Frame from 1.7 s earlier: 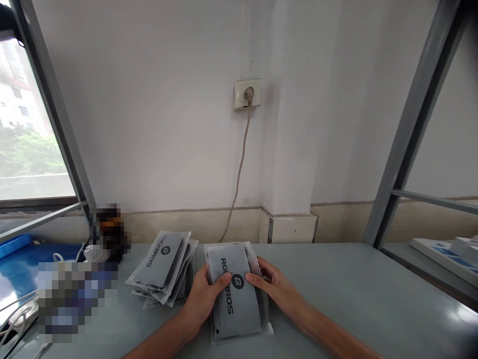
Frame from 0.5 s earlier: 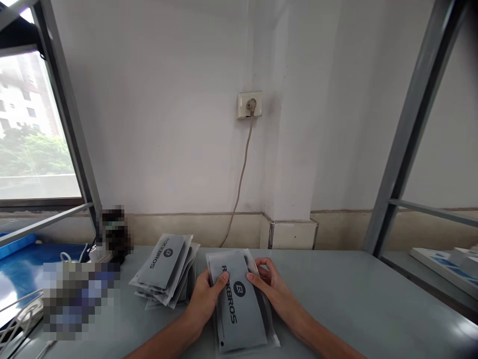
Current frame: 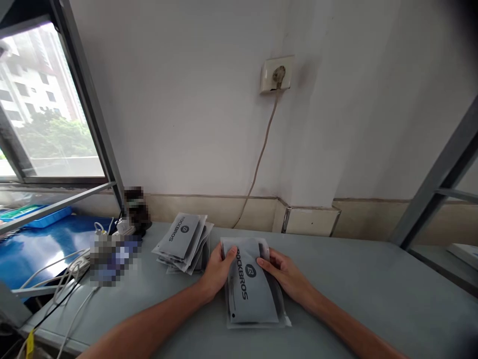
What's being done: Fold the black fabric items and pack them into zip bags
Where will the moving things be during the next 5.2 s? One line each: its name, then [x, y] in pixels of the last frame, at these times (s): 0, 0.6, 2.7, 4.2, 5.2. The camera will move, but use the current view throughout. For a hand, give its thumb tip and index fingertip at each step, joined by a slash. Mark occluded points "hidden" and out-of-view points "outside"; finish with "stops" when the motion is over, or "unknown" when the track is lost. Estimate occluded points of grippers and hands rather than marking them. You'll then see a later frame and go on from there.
frosted ROCKBROS zip bag: [252, 282] [252, 286] [257, 268] [271, 283] [262, 327]
right hand: [258, 258]/[251, 258] [258, 254]/[252, 257] [267, 254]/[259, 248] [273, 248]/[279, 259] [255, 272]/[267, 277]

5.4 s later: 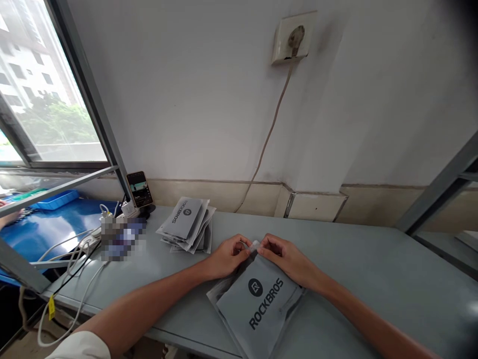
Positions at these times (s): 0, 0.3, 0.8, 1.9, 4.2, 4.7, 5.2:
frosted ROCKBROS zip bag: [260, 300] [257, 311] [271, 276] [263, 274] [255, 253] [260, 254] [248, 247]
stack of packed zip bags: [186, 224] [186, 224] [186, 224] [186, 224] [252, 230] [252, 230] [248, 227]
left hand: [257, 250]/[253, 249] [256, 248]/[251, 252] [256, 248]/[247, 253] [247, 237]/[243, 224] [254, 262]/[241, 217] [249, 253]/[232, 212] unknown
right hand: [258, 247]/[266, 256] [255, 249]/[263, 261] [274, 228]/[278, 239] [271, 254]/[259, 254] [256, 255]/[264, 224] [256, 253]/[260, 229] [257, 253]/[262, 225]

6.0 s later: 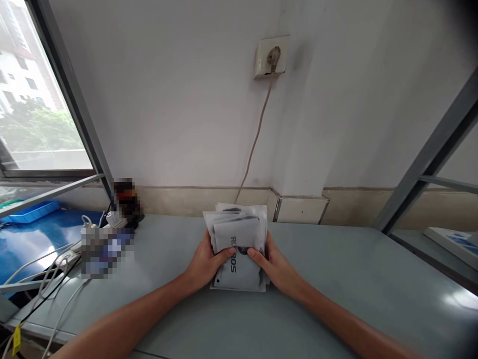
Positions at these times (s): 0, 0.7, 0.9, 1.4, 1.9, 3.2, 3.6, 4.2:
frosted ROCKBROS zip bag: [239, 254] [238, 246] [237, 246] [243, 269] [248, 267] [242, 258] [250, 261] [253, 262]
stack of packed zip bags: [238, 239] [238, 261] [238, 260] [243, 254] [248, 242] [237, 273] [230, 269] [230, 271]
left hand: [233, 246]/[226, 231] [220, 231]/[214, 228] [219, 229]/[217, 227] [232, 248]/[226, 228] [240, 270]/[229, 228] unknown
right hand: [249, 246]/[248, 232] [251, 237]/[254, 229] [255, 234]/[253, 233] [254, 240]/[252, 223] [251, 265]/[254, 246] [251, 239]/[248, 231] [253, 238]/[249, 233] [253, 239]/[250, 236]

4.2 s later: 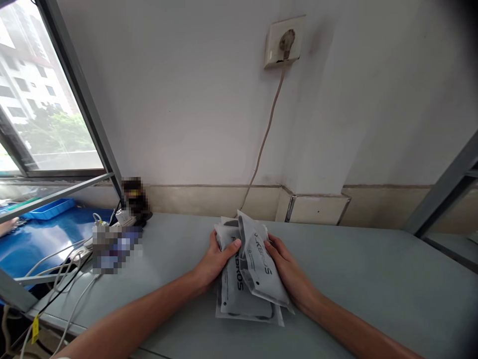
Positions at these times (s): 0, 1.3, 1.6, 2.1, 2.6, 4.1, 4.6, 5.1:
frosted ROCKBROS zip bag: [263, 263] [264, 282] [274, 315] [281, 328] [231, 270] [253, 254] [251, 259] [324, 321]
stack of packed zip bags: [239, 274] [192, 241] stops
black fabric balaclava: hidden hidden hidden hidden hidden [255, 251] [308, 222] [295, 232]
packed zip bag with white label: hidden [202, 236] [202, 236] [202, 236] hidden hidden hidden [231, 238]
left hand: [238, 237]/[229, 230] [252, 265]/[252, 239] [252, 265]/[250, 267] [255, 267]/[242, 278] [218, 220]/[213, 233] [238, 237]/[239, 235] [232, 234]/[225, 222] [251, 265]/[258, 255]
right hand: [264, 240]/[260, 236] [263, 247]/[260, 231] [255, 262]/[248, 257] [249, 266]/[259, 281] [260, 256]/[271, 271] [263, 253]/[253, 244] [319, 218]/[317, 208] unknown

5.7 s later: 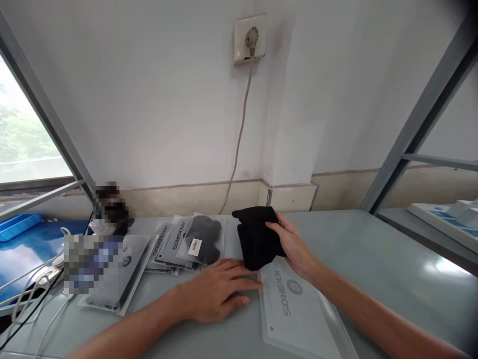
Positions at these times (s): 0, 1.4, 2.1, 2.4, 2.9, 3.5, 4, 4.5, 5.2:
frosted ROCKBROS zip bag: [297, 311] [297, 311] [215, 266] [210, 270] [206, 272] stops
black fabric balaclava: [258, 236] [255, 252] [254, 250] [253, 250] [252, 265] [259, 270] [259, 248] [260, 264] [267, 252]
packed zip bag with white label: [203, 240] [182, 231] [184, 238] stops
left hand: [249, 304]/[266, 288] [198, 245]/[191, 229] [212, 252]/[219, 245] [222, 257]/[223, 257] [217, 252]/[228, 241] [224, 271]/[230, 271] [231, 272]/[239, 266] [239, 288]/[249, 285] [239, 286]/[248, 273]
right hand: [264, 222]/[260, 213] [258, 232]/[257, 227] [261, 237]/[251, 228] [252, 247]/[254, 245] [254, 233]/[259, 249] [257, 264]/[255, 256] [296, 207]/[298, 192] [266, 232]/[267, 230] [292, 208]/[294, 206]

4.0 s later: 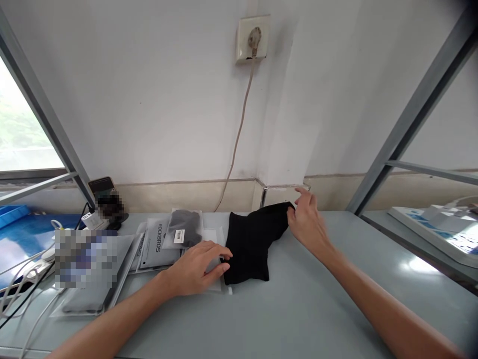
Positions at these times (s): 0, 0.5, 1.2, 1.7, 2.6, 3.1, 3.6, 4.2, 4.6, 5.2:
frosted ROCKBROS zip bag: [208, 259] [208, 259] [208, 259] [208, 259] [208, 259] [208, 259] [183, 271] [196, 274] [206, 281] [206, 281]
black fabric balaclava: [252, 244] [254, 259] [260, 248] [268, 272] [265, 289] [268, 290] [298, 255] [333, 266] [354, 278] [359, 278]
packed zip bag with white label: [184, 229] [184, 229] [184, 229] [184, 229] [184, 229] [184, 229] [184, 229] [184, 229] [193, 231] [208, 255]
left hand: [226, 266]/[234, 260] [232, 281]/[243, 279] [233, 280]/[242, 267] [242, 300]/[254, 304] [229, 262]/[236, 265] [230, 264]/[232, 260] [219, 253]/[218, 254] [222, 258]/[225, 259] [205, 234]/[202, 228] [210, 237]/[191, 215]
right hand: [289, 206]/[291, 192] [260, 229]/[261, 227] [286, 207]/[287, 205] [260, 237]/[265, 243] [254, 237]/[259, 245] [249, 244]/[247, 238] [273, 238]/[269, 234] [279, 231]/[288, 235] [274, 226]/[278, 230] [238, 265]/[228, 262]

